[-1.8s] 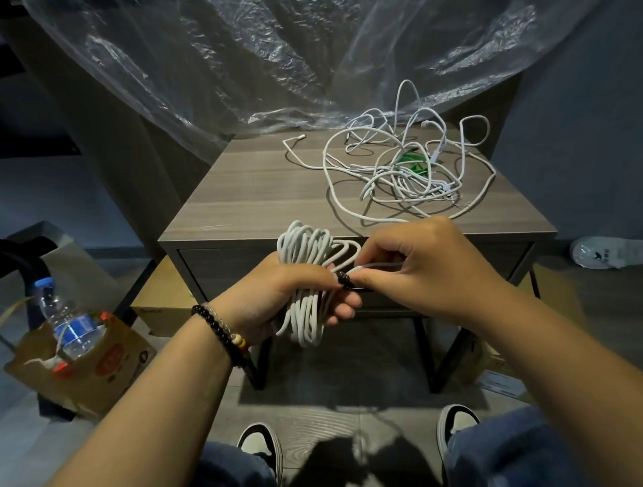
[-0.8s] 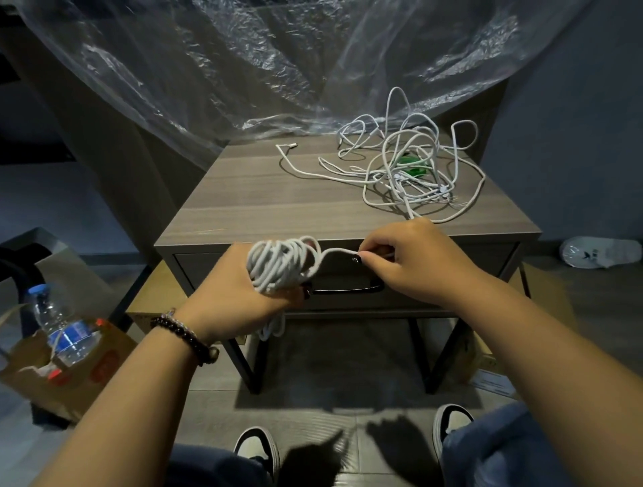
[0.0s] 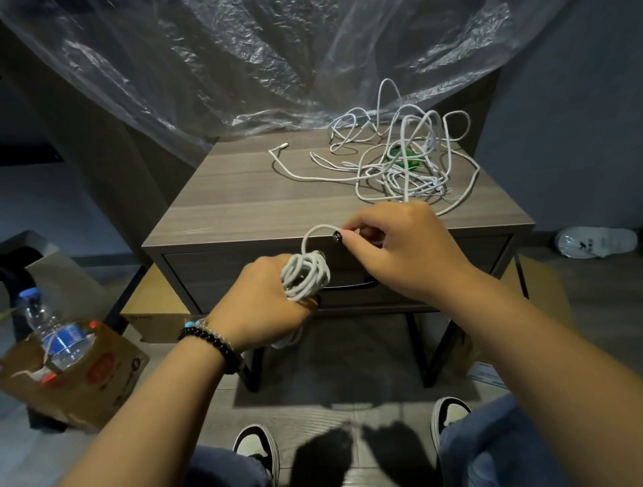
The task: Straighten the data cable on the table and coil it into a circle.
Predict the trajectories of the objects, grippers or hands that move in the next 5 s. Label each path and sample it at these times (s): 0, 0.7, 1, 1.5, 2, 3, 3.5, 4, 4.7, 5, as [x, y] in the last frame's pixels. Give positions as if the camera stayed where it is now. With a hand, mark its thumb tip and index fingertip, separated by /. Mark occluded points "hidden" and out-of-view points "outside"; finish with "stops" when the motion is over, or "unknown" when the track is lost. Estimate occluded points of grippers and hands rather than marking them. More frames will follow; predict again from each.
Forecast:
long white data cable: [305, 277] [238, 242] [241, 246] [239, 238] [216, 242] [243, 262] [272, 276] [258, 269] [275, 273] [275, 270]
green zip tie: [404, 157] [404, 157] [404, 157] [404, 157] [404, 157] [370, 167] [530, 274] [474, 346] [398, 374] [362, 374]
left hand: [315, 294]/[314, 284] [267, 226]/[267, 221] [265, 217]/[275, 221] [284, 227]/[265, 225] [233, 215]/[240, 210] [259, 242]/[272, 227] [300, 277]/[320, 265] [282, 267]/[300, 250] [298, 266]/[308, 262] [296, 262]/[302, 259]
right hand: [343, 229]/[339, 233] [323, 256]/[290, 234] [335, 257]/[289, 236] [323, 277]/[281, 255] [310, 273]/[278, 257] [314, 283]/[319, 287] [326, 257]/[325, 254] [349, 237]/[342, 234] [354, 239]/[343, 229] [362, 252]/[351, 250]

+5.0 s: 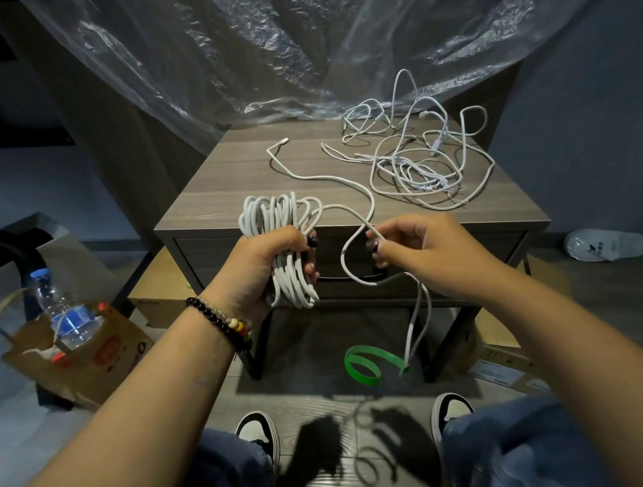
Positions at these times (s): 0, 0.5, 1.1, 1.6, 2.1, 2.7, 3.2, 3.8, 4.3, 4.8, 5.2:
long white data cable: [287, 257] [287, 254] [291, 253] [270, 241] [290, 233] [281, 222] [293, 240] [288, 222] [269, 215] [274, 209] [229, 216]
green zip tie: [370, 363] [354, 359] [373, 310] [386, 277] [355, 168] stops
left hand: [310, 249]/[315, 247] [310, 250]/[316, 245] [313, 246]/[320, 242] [289, 229]/[292, 231] [304, 223]/[305, 220] [305, 212]/[311, 205] [320, 223]/[319, 229] [323, 214]/[318, 215] [314, 216]/[305, 205] [318, 206]/[303, 198] [257, 193]/[250, 202]
right hand: [375, 242]/[364, 240] [349, 326]/[349, 314] [370, 344]/[359, 337] [364, 249]/[353, 238] [352, 136]/[345, 134] [371, 181]/[348, 194] [364, 226]/[351, 205] [333, 257]/[331, 261] [324, 253]/[318, 246] [320, 261]/[311, 251] [334, 273]/[301, 261]

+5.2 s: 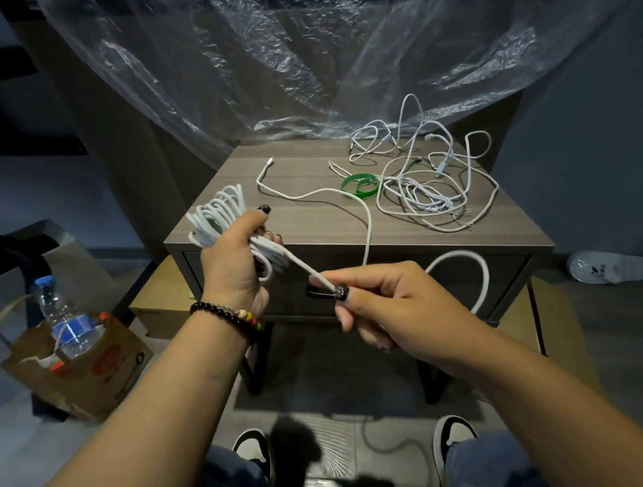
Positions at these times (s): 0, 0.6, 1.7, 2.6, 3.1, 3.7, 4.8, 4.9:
long white data cable: [241, 233] [282, 253] [284, 263] [319, 278] [261, 237] [307, 254] [285, 235] [289, 238]
left hand: [268, 211]/[261, 220] [309, 235]/[309, 228] [312, 264]/[317, 240] [343, 312]/[348, 294] [290, 230]/[286, 237] [347, 250]/[345, 246] [329, 244]/[316, 237] [331, 247]/[320, 240]
right hand: [342, 293]/[310, 280] [358, 280]/[351, 273] [392, 235]/[385, 228] [402, 222]/[397, 214] [360, 267]/[334, 254] [366, 270]/[342, 262] [350, 292]/[341, 295] [350, 292]/[342, 293]

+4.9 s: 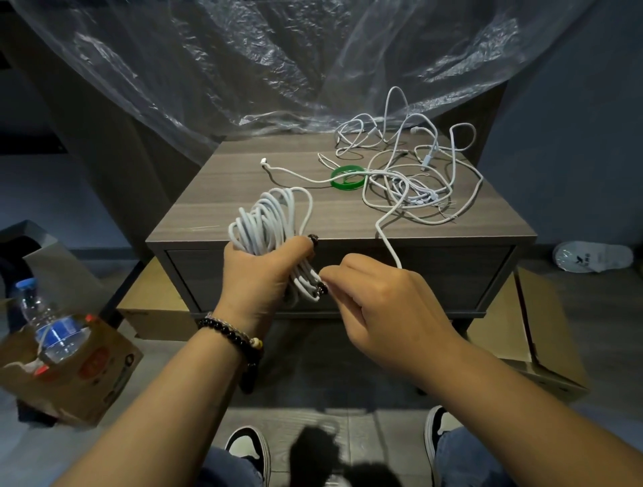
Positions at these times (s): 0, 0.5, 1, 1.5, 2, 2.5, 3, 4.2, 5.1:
long white data cable: [271, 233] [267, 233] [283, 237] [277, 242] [220, 239] [269, 258] [302, 284] [321, 266] [292, 254]
left hand: [314, 242]/[303, 235] [301, 244]/[301, 235] [329, 237]/[313, 239] [310, 242]/[304, 242] [230, 208]/[227, 219] [301, 247]/[302, 237] [325, 282]/[339, 266] [327, 281]/[314, 266] [329, 249]/[324, 240]
right hand: [334, 287]/[326, 288] [322, 284]/[313, 283] [334, 287]/[325, 287] [343, 297]/[336, 299] [332, 301]/[309, 299] [352, 260]/[346, 256] [355, 259]/[357, 252] [364, 240]/[346, 233] [355, 267]/[317, 240]

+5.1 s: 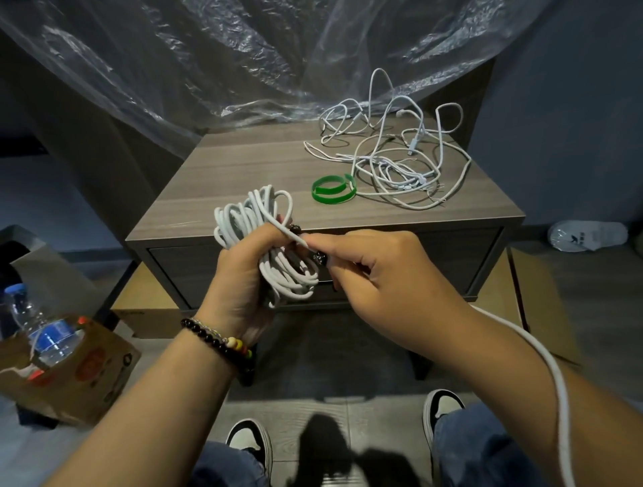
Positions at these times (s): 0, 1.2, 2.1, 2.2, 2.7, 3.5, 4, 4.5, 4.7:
long white data cable: [269, 246] [255, 224] [161, 228] [165, 227] [233, 242] [294, 279] [297, 287] [313, 284] [317, 289]
left hand: [307, 239]/[302, 231] [299, 234]/[288, 212] [157, 189]/[160, 202] [165, 187]/[168, 199] [243, 223]/[261, 211] [318, 285]/[348, 257] [317, 285]/[344, 268] [337, 320]/[343, 295] [341, 322]/[341, 306]
right hand: [335, 257]/[295, 231] [319, 293]/[324, 293] [308, 311]/[283, 318] [320, 296]/[306, 309] [335, 282]/[333, 287] [343, 246]/[343, 240] [352, 240]/[352, 235] [352, 245]/[350, 242] [354, 237]/[350, 239]

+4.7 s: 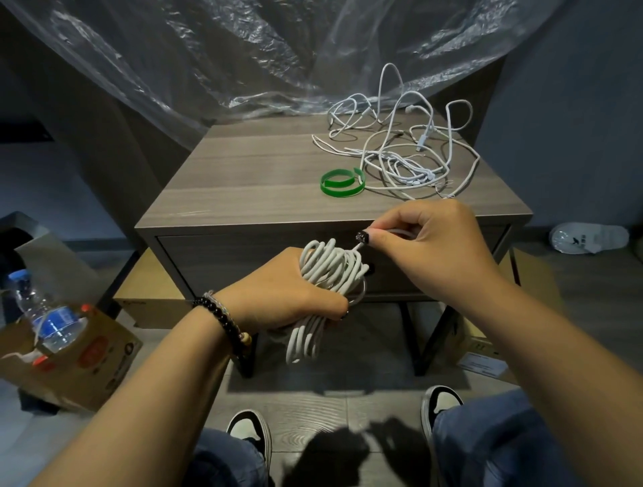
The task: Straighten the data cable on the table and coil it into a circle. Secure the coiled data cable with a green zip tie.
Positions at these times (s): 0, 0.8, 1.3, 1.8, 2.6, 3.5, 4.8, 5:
long white data cable: [328, 279] [288, 250] [292, 243] [248, 227] [297, 261] [277, 237] [262, 190] [260, 200]
green zip tie: [343, 183] [343, 183] [343, 183] [343, 183] [343, 183] [343, 183] [313, 162] [318, 184]
left hand: [351, 313]/[352, 296] [307, 216]/[320, 228] [328, 224]/[320, 223] [258, 205]/[262, 207] [324, 257]/[357, 235] [294, 219]/[299, 211] [277, 162]/[293, 143] [279, 177]/[288, 156]
right hand: [365, 229]/[362, 231] [364, 238]/[338, 211] [342, 277]/[329, 268] [317, 275]/[289, 266] [337, 262]/[348, 251] [389, 193]/[383, 185] [329, 170]/[334, 172] [343, 186]/[347, 195]

